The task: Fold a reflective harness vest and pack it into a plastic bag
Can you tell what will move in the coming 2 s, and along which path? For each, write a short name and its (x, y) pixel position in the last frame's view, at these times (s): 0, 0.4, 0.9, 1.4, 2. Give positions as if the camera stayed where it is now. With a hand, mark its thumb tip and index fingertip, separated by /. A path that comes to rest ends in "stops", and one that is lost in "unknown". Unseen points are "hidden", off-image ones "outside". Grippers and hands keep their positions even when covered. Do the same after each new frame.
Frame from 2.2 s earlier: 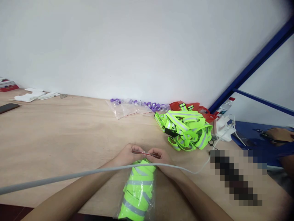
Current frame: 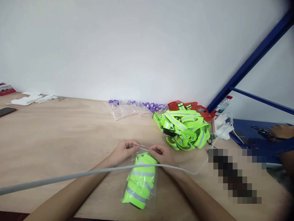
clear zip bag with folded neon reflective vest: (141, 179) (141, 173) (139, 166) (138, 171) (137, 181)
left hand: (141, 148)/(140, 150) (140, 142)/(136, 146) (137, 140)/(136, 144) (141, 143)/(140, 145) (145, 152)/(144, 153)
right hand: (148, 150)/(149, 153) (151, 146)/(151, 149) (154, 144)/(155, 147) (152, 145)/(152, 149) (145, 151)/(148, 156)

